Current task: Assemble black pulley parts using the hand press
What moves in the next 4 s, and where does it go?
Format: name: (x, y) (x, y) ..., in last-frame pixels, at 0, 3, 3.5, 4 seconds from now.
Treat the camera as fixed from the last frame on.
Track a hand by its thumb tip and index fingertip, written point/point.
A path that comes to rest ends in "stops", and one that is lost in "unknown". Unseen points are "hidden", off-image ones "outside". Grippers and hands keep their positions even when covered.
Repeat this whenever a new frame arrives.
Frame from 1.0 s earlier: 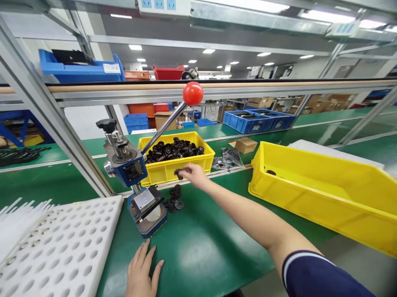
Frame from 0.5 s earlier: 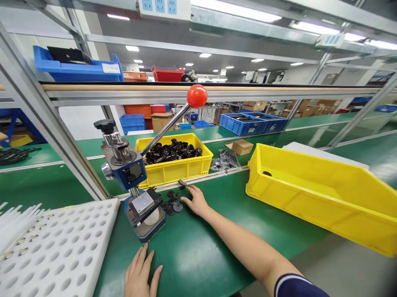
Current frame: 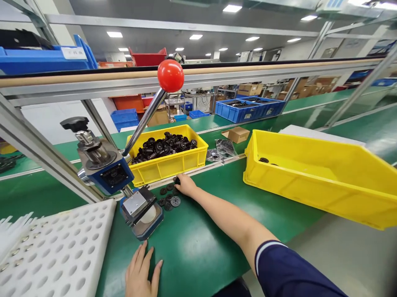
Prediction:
clear plastic bag of parts: (214, 155) (211, 171) (196, 182) (193, 182)
right hand: (174, 184)/(176, 179) (212, 178)/(209, 178) (201, 195)/(199, 189) (201, 192)/(198, 185)

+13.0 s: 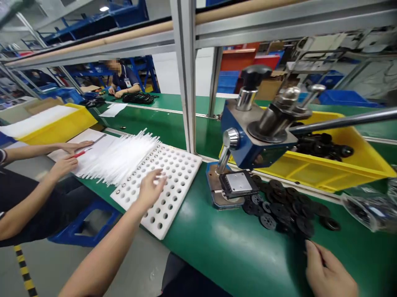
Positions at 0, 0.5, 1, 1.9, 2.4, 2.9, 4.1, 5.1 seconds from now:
black pulley disc: (302, 242) (287, 242) (272, 243) (263, 239) (258, 237) (250, 231) (245, 223) (245, 235)
dark cylindrical rotor with shaft: hidden (150, 159) (169, 174) (248, 241) (248, 239) (245, 234) (235, 222) (236, 235)
left hand: (165, 176)/(163, 169) (151, 158)/(152, 160) (169, 170)/(170, 172) (255, 252)/(252, 239) (255, 248)/(252, 239) (253, 240)/(250, 233) (253, 234)/(246, 228) (245, 241)/(247, 236)

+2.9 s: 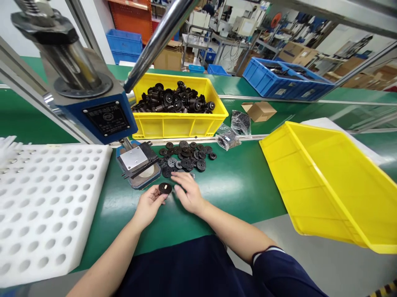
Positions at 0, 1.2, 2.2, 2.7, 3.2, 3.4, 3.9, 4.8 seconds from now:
black pulley disc: (165, 188) (158, 185) (160, 195) (160, 197) stops
dark cylindrical rotor with shaft: (162, 193) (151, 189) (156, 199) hidden hidden hidden hidden hidden
small black pulley wheel: hidden (176, 189) (168, 192) (163, 199) stops
left hand: (167, 194)/(166, 190) (161, 191)/(162, 188) (163, 198)/(165, 193) stops
right hand: (175, 186)/(169, 177) (167, 194)/(169, 186) (166, 200)/(167, 184) (159, 206)/(161, 192) stops

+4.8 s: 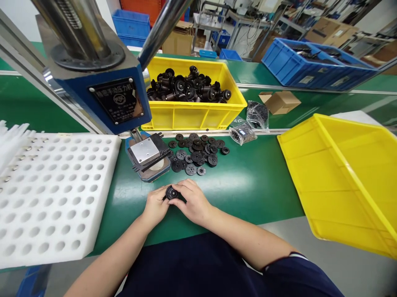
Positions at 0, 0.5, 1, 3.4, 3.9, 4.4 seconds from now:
black pulley disc: (170, 193) (172, 188) (124, 147) (140, 143) (134, 141) (137, 142)
dark cylindrical rotor with shaft: hidden (164, 194) (109, 145) (137, 139) stops
small black pulley wheel: (173, 193) (177, 186) (131, 148) hidden hidden hidden
press lever with red knob: (163, 29) (163, 29) (163, 29) (219, 140) (211, 141) (204, 141)
left hand: (172, 194)/(178, 189) (172, 195)/(165, 189) (127, 148)/(115, 138) (143, 144)/(143, 134) (143, 142)/(145, 136) (144, 142)/(144, 138)
right hand: (169, 202)/(170, 187) (176, 195)/(175, 180) (276, 103)/(274, 51) (268, 165)/(285, 137) unknown

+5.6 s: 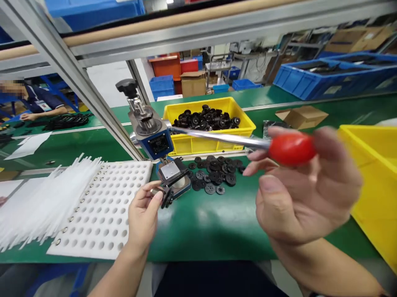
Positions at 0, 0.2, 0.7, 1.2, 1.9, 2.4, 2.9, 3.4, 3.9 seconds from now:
black pulley disc: (166, 197) (174, 212) (191, 218) (205, 127) hidden hidden hidden hidden hidden
dark cylindrical rotor with shaft: (158, 193) (171, 219) hidden hidden hidden hidden hidden hidden hidden
small black pulley wheel: (170, 200) (174, 212) (191, 215) (205, 125) hidden hidden hidden hidden hidden
press lever with red knob: (242, 141) (193, 112) stops
left hand: (162, 190)/(161, 183) (171, 205)/(176, 205) (192, 216)/(193, 228) (191, 222)/(190, 218) (192, 220)/(193, 217) (192, 217)/(192, 213) (168, 218)/(170, 215) (103, 171)/(98, 171) (96, 169)/(92, 170)
right hand: (260, 181)/(316, 136) (197, 217)/(200, 182) (185, 233)/(188, 210) (201, 135)/(207, 126) (207, 167)/(204, 160) unknown

